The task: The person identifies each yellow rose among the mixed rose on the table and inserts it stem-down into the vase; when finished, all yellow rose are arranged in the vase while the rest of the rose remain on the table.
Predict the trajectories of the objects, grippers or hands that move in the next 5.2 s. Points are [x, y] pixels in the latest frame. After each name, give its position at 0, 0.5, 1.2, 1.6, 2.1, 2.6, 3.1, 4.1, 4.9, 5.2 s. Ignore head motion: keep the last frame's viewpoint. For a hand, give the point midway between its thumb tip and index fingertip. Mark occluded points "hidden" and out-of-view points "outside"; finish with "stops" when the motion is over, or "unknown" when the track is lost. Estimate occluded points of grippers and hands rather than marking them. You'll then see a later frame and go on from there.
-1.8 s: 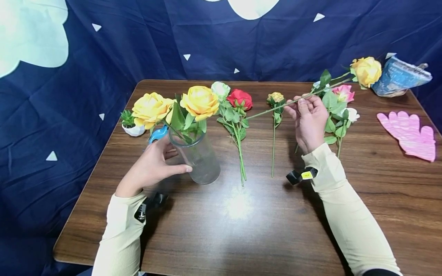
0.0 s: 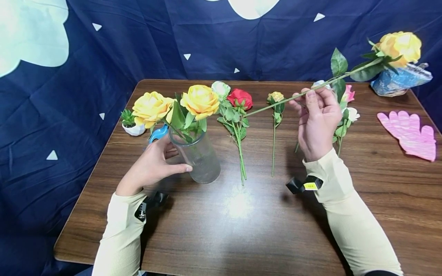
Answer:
large yellow rose: [338, 78] [345, 77] [347, 86] [347, 97] [332, 82] [288, 62] [237, 67] [194, 124] stops
right hand: [305, 88] [302, 92] [289, 103] [282, 109] [257, 107] [231, 100] [206, 110] [233, 127] [286, 112] [280, 118]

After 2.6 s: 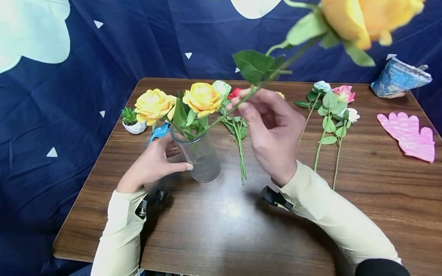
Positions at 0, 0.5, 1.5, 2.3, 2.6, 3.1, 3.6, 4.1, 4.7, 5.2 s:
large yellow rose: [290, 61] [240, 65] [196, 123] stops
small yellow rose: [280, 95] [280, 95] [280, 95] [280, 95] [280, 95] [280, 95] [280, 95] [278, 127] [280, 125] [283, 122]
right hand: [234, 98] [209, 108] [235, 126] [287, 111] [281, 118] [273, 124] [270, 130] [267, 132] [269, 133] [274, 125]

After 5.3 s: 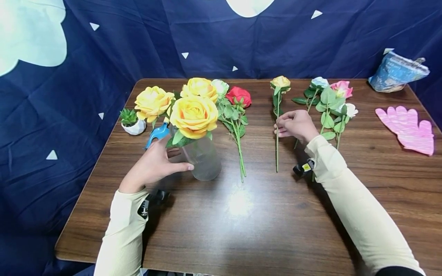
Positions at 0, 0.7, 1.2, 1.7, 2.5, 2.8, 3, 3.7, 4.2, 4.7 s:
small yellow rose: [278, 113] [299, 91] [320, 83] [334, 79] [347, 79] [351, 78] [350, 78] [340, 82] [322, 83] [308, 67]
right hand: [271, 121] [285, 104] [297, 96] [307, 86] [322, 83] [324, 81] [320, 81] [302, 90] [283, 92] [268, 84]

